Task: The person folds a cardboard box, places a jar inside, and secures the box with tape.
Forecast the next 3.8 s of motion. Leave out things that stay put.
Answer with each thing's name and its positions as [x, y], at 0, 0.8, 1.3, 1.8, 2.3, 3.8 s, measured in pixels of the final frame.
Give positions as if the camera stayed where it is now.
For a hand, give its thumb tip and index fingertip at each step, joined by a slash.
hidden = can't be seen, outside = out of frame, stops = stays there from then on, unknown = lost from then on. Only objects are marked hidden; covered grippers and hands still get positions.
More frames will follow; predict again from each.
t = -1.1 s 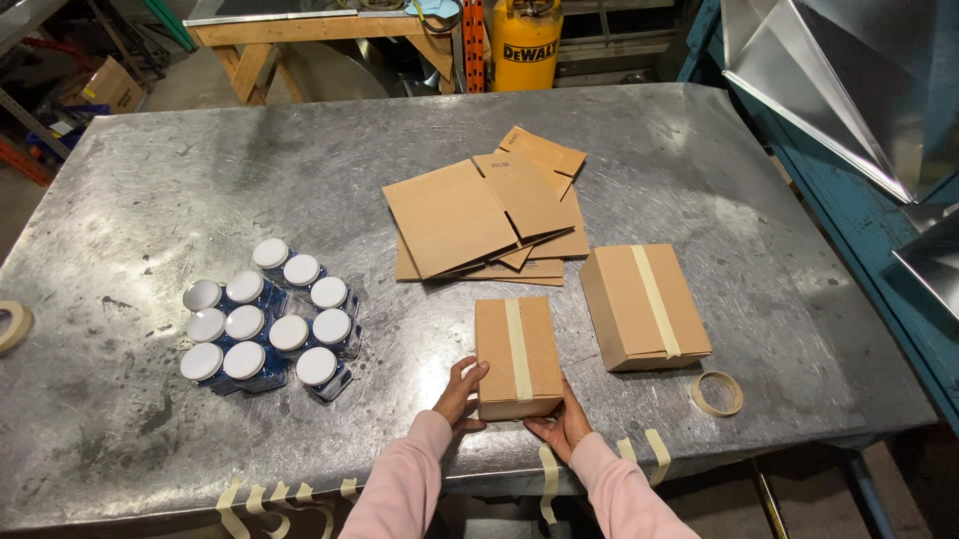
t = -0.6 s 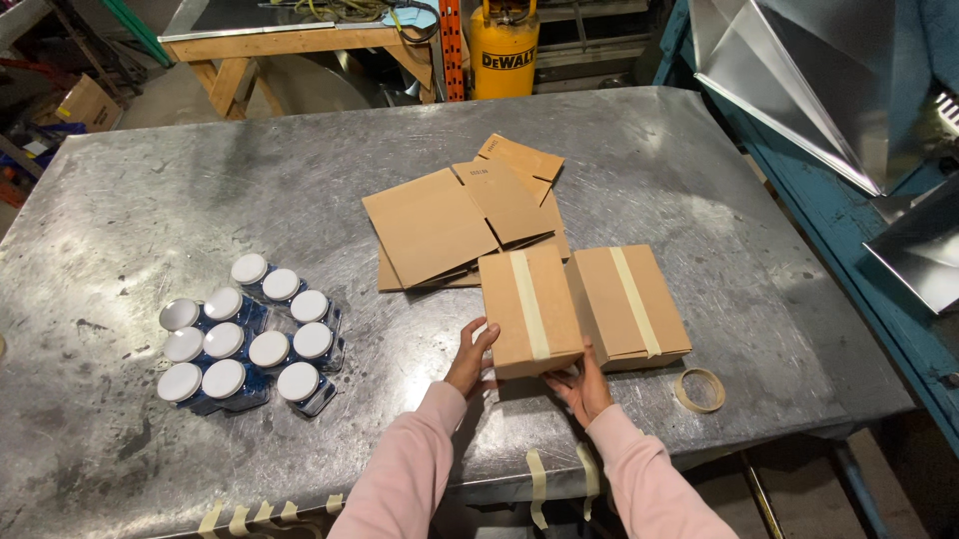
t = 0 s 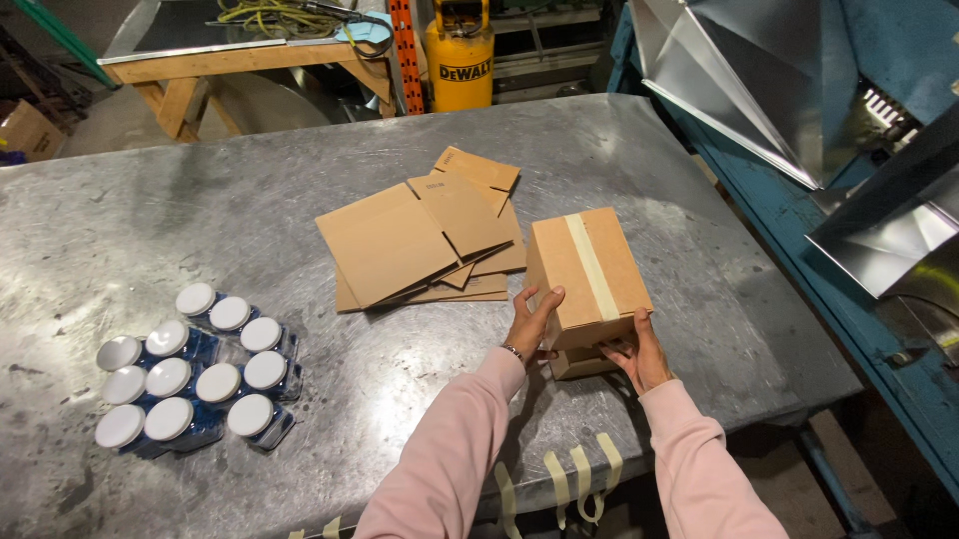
small taped orange-brown cardboard box: [587, 277] [693, 271] [669, 293] [648, 295] [651, 286] [660, 285]
left hand: [573, 285]/[541, 289] [686, 297]/[646, 291] [662, 317]/[637, 308] [640, 317]/[621, 303] [617, 305]/[606, 299] [360, 320]/[366, 318]
right hand: [643, 301]/[632, 307] [755, 299]/[743, 302] [724, 321]/[710, 317] [708, 314]/[693, 323] [708, 297]/[701, 290] [439, 282]/[454, 266]

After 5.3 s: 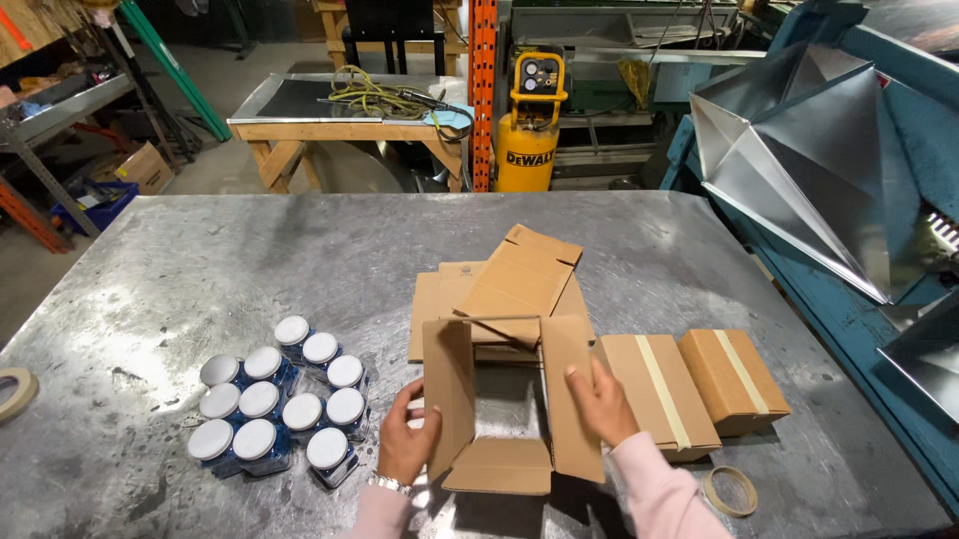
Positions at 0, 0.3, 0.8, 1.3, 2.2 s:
left hand: [436, 412]/[419, 376] [427, 396]/[420, 372] [410, 401]/[398, 376] stops
right hand: [567, 372]/[585, 353] [561, 372]/[565, 361] [563, 397]/[560, 389] [564, 400]/[567, 390] [568, 400]/[578, 394]

